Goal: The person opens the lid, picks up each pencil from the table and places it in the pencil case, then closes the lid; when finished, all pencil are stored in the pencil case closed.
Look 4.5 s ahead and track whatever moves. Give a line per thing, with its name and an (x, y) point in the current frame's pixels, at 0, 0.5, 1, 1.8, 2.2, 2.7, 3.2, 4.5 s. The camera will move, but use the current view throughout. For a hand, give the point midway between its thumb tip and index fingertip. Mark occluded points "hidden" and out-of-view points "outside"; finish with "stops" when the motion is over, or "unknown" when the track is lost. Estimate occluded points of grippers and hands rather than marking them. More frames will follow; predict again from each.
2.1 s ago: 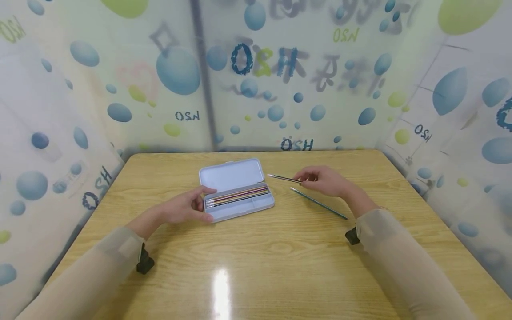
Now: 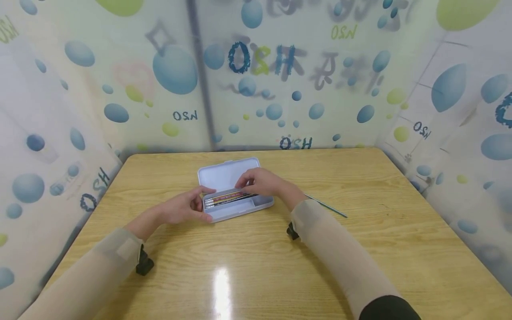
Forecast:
teal pencil: (318, 202) (318, 202) (318, 202) (318, 201) (318, 202) (318, 201) (316, 201) (304, 187)
right hand: (235, 190) (256, 188) (285, 189) (310, 198) (310, 200) (311, 201) (311, 201) (302, 188)

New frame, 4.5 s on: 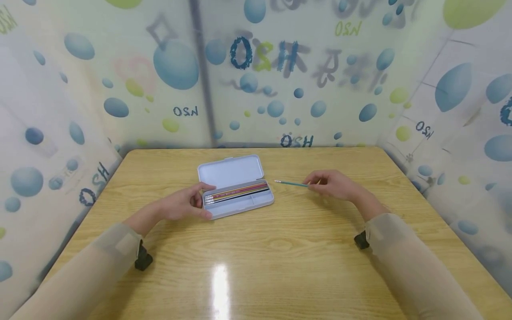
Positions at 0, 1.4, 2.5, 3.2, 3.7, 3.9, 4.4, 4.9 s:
teal pencil: (305, 185) (246, 185) (236, 194) stops
left hand: (209, 201) (208, 201) (208, 201) (208, 201) (195, 186) (194, 177) (197, 166) (196, 165)
right hand: (303, 186) (249, 185) (241, 190) (255, 183) (266, 175) (265, 168) (254, 157) (255, 157)

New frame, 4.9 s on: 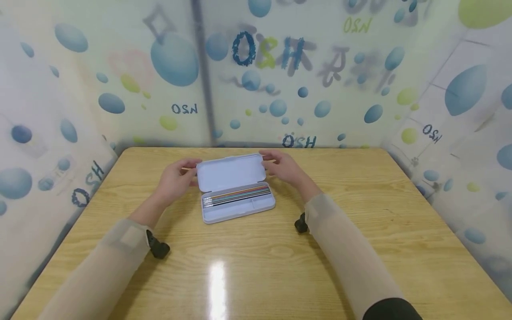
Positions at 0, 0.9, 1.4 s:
light blue pencil case: (235, 188) (239, 195) (240, 204)
left hand: (194, 166) (198, 174) (201, 189)
right hand: (256, 158) (266, 167) (269, 182)

